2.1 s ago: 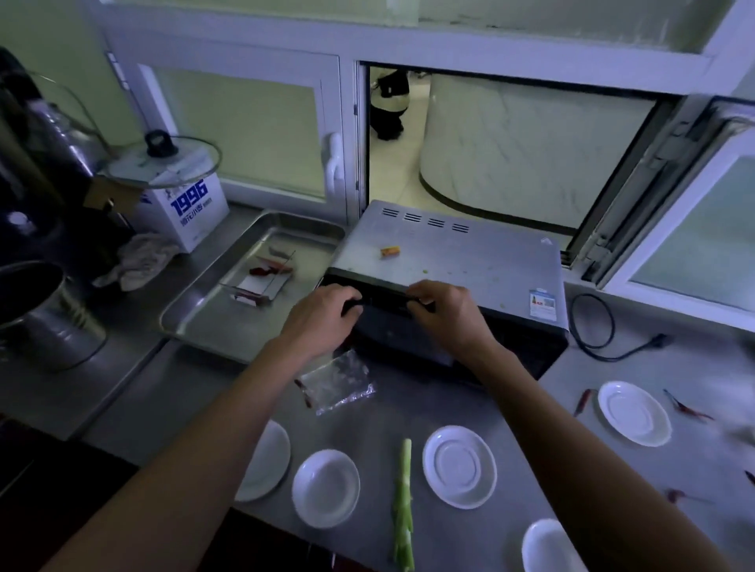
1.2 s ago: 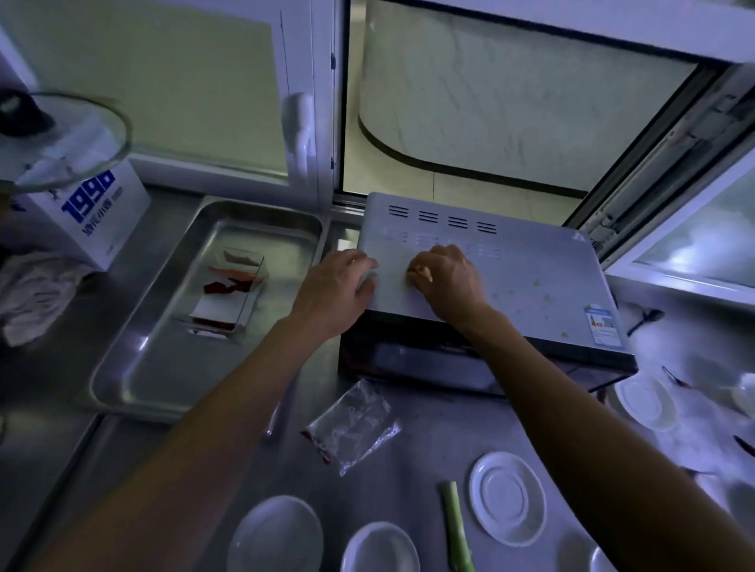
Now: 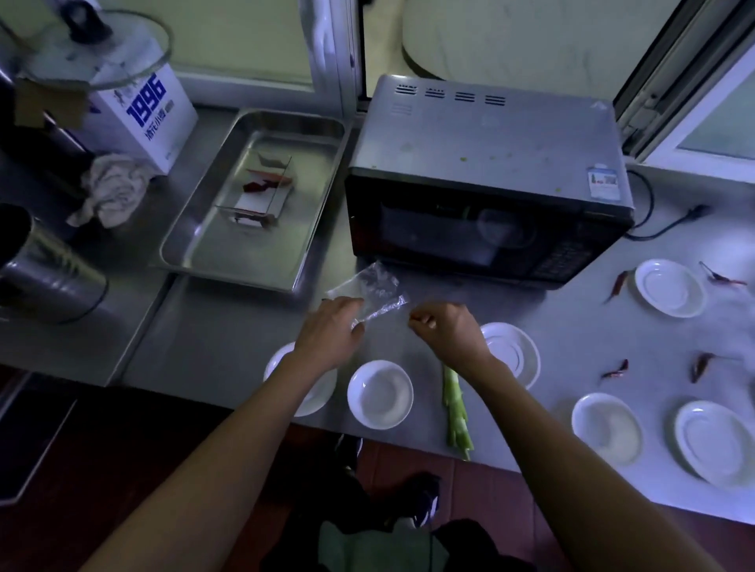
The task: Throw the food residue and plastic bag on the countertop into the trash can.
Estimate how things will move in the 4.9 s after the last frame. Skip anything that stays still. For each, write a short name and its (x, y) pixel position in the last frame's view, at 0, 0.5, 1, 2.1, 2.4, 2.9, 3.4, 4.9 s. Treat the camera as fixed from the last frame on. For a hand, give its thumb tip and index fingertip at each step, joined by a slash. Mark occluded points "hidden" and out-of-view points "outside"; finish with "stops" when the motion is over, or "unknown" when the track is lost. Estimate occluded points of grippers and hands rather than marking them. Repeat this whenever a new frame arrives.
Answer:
clear plastic bag: (369, 294) (378, 291) (379, 289) (564, 410) (724, 569) outside outside outside
left hand: (360, 325)/(362, 303) (367, 324)/(368, 279) (359, 318)/(372, 283) (545, 445)/(577, 416) outside/(745, 565) outside outside outside
right hand: (414, 325)/(414, 329) (405, 325)/(404, 327) (410, 330)/(408, 331) (626, 522)/(626, 515) outside outside outside outside

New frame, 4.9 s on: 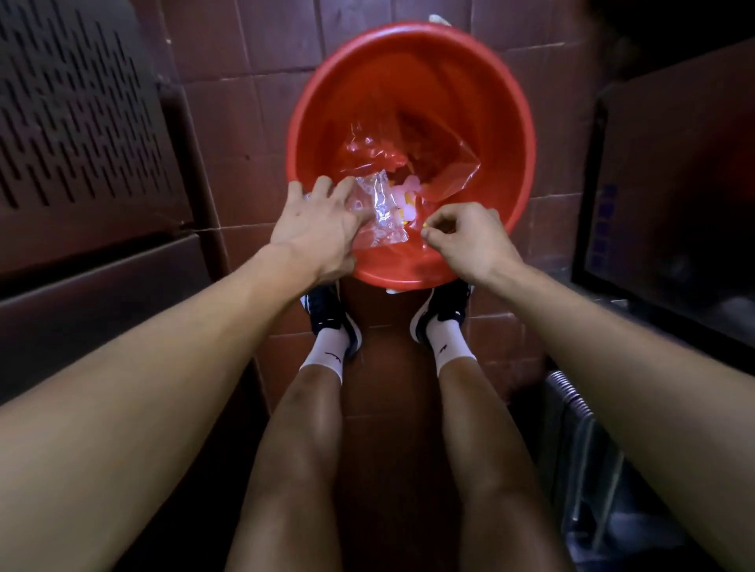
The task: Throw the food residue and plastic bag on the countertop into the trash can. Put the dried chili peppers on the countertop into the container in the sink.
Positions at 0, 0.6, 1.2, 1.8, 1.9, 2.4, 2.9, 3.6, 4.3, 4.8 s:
clear plastic bag: (376, 210) (389, 190) (389, 190) (389, 190) (389, 190) (389, 190) hidden hidden hidden hidden
left hand: (349, 253)/(367, 209) (365, 241)/(370, 203) (361, 247)/(362, 217) (283, 378)/(289, 291) (248, 454)/(253, 331) unknown
right hand: (426, 228)/(425, 234) (419, 232)/(415, 237) (416, 204)/(411, 200) (437, 324)/(423, 303) (443, 398)/(421, 355) unknown

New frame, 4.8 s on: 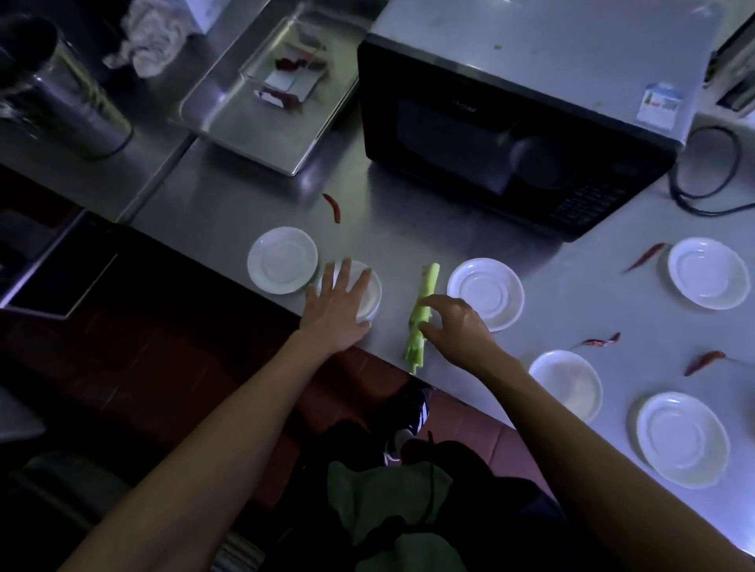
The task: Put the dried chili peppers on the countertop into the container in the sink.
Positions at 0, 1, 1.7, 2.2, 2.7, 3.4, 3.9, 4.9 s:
curved dried red chili: (334, 208) (334, 208) (341, 216) (392, 209) (560, 299) (548, 323) (455, 292) (164, 270)
short dried red chili: (603, 341) (603, 341) (603, 341) (603, 341) (603, 341) (595, 334) (511, 275) (201, 226)
left hand: (369, 322)/(366, 269) (366, 284)/(364, 243) (331, 208)/(337, 207) (382, 206)/(389, 204) (556, 296)/(565, 302) (548, 322)/(554, 323) (450, 293)/(457, 296) (147, 271)/(150, 265)
right hand: (425, 326)/(419, 306) (402, 300)/(400, 285) (398, 270)/(396, 257) (453, 280)/(452, 267) (627, 340)/(624, 327) (602, 333)/(603, 339) (518, 281)/(519, 288) (208, 230)/(211, 230)

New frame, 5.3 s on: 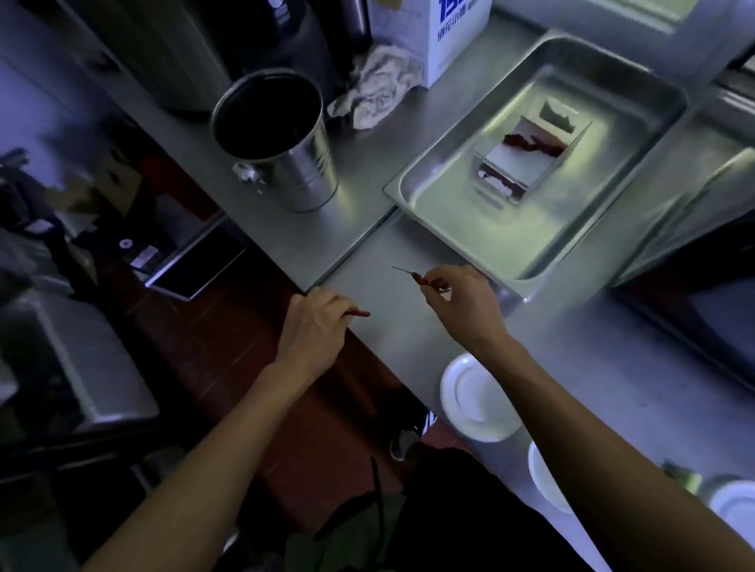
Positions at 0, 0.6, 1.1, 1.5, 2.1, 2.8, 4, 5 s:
curved dried red chili: (356, 313) (441, 219) (520, 160) (510, 169) (506, 159) (506, 159) hidden hidden
short dried red chili: (421, 280) (519, 212) (552, 191) (557, 167) hidden hidden hidden hidden
left hand: (349, 317)/(353, 311) (434, 215)/(441, 214) (514, 149)/(524, 147) (518, 143)/(528, 140) (485, 144)/(497, 132) (489, 202)/(505, 192) outside outside
right hand: (426, 288)/(426, 286) (522, 221)/(522, 218) (553, 201)/(558, 200) (560, 176)/(563, 176) (530, 154)/(530, 149) (509, 224)/(517, 216) outside outside

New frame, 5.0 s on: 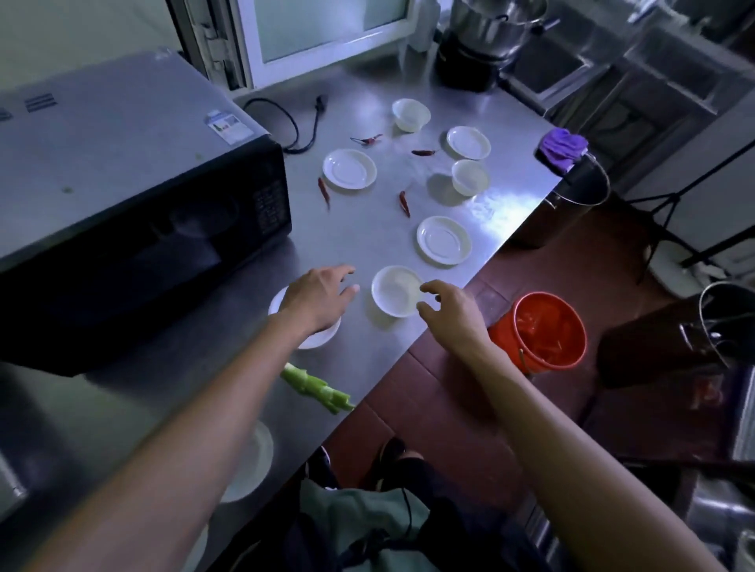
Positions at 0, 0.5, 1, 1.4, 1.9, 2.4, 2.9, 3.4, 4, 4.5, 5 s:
long-stemmed dried red chili: (403, 203) (403, 203) (403, 203) (392, 199) (387, 205) (377, 205) (348, 246) (317, 353) outside outside outside
slender dried red chili: (323, 191) (323, 191) (323, 191) (323, 191) (322, 181) (316, 209) (312, 266) (274, 420) outside outside outside
left hand: (354, 285)/(351, 271) (348, 237)/(340, 229) (350, 205)/(339, 201) (329, 189)/(330, 191) (324, 183)/(321, 181) (319, 205)/(319, 216) (318, 268)/(317, 273) (284, 425)/(281, 430) outside outside outside
right hand: (421, 303)/(423, 286) (406, 235)/(404, 227) (415, 205)/(409, 200) (408, 201)/(402, 198) (401, 203)/(397, 202) (387, 204)/(384, 202) (365, 243)/(358, 242) (342, 351)/(332, 352) (218, 567)/outside outside outside

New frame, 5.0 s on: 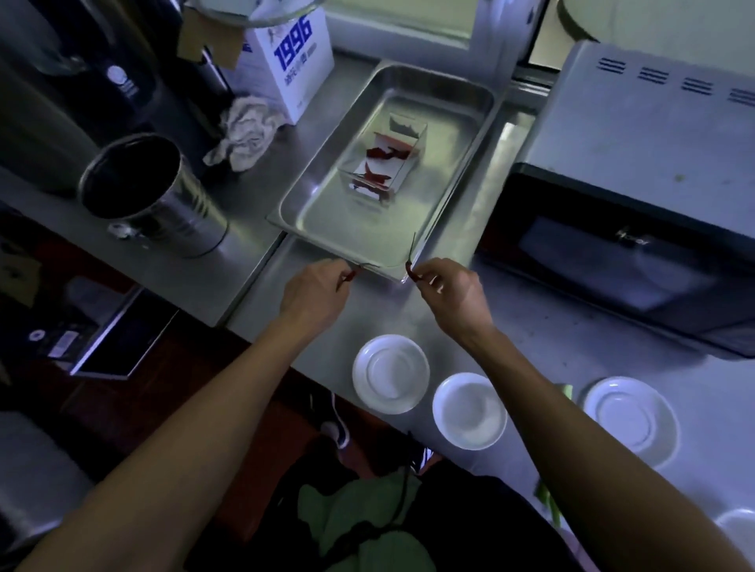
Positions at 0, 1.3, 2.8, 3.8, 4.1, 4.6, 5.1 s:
long-stemmed dried red chili: (412, 272) (398, 168) hidden hidden hidden hidden hidden
slender dried red chili: (350, 275) (379, 172) hidden hidden hidden hidden hidden
left hand: (345, 282)/(347, 280) (370, 156)/(378, 151) (372, 226)/(381, 212) (554, 549)/(585, 515) outside outside outside
right hand: (419, 279)/(416, 275) (403, 177)/(404, 169) (419, 259)/(432, 242) outside outside outside outside

